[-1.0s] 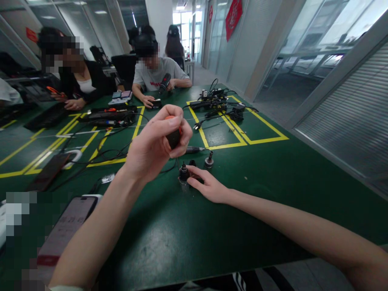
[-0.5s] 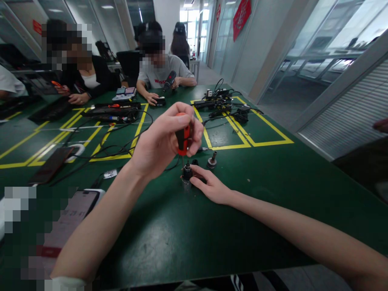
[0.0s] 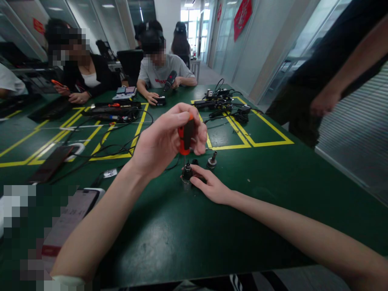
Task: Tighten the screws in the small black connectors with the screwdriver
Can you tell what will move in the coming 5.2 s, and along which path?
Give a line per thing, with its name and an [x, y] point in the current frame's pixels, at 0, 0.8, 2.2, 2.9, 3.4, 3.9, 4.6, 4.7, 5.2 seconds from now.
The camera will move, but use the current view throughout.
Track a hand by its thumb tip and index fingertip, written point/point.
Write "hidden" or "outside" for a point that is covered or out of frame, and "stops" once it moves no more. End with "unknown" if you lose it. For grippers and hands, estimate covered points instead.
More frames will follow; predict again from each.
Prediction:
left hand: [198, 107]/[196, 123] [193, 101]/[199, 118] [195, 106]/[196, 127] [201, 116]/[193, 124] [202, 114]/[192, 124] [201, 114]/[191, 122] [200, 112]/[190, 118] [193, 102]/[197, 118] [200, 115]/[191, 118]

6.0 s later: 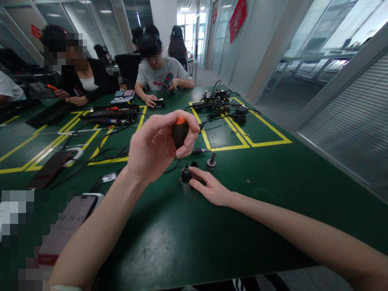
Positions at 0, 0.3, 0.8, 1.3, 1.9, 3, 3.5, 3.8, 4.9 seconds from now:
left hand: [188, 104]/[194, 133] [197, 121]/[185, 127] [192, 115]/[185, 129] [191, 113]/[189, 127] [193, 115]/[185, 127] [190, 110]/[188, 131] [186, 108]/[191, 128] [187, 106]/[193, 120] [188, 107]/[194, 125]

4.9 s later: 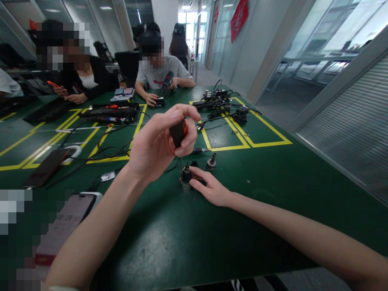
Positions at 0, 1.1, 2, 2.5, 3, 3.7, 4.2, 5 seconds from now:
left hand: [192, 105]/[197, 124] [188, 99]/[197, 135] [197, 111]/[198, 124] [198, 114]/[192, 126] [195, 106]/[193, 126] [194, 106]/[192, 128] [196, 106]/[192, 131] [203, 110]/[196, 124]

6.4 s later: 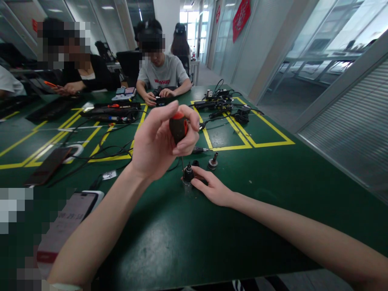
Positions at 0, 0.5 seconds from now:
left hand: [188, 88]/[194, 129] [202, 107]/[194, 122]

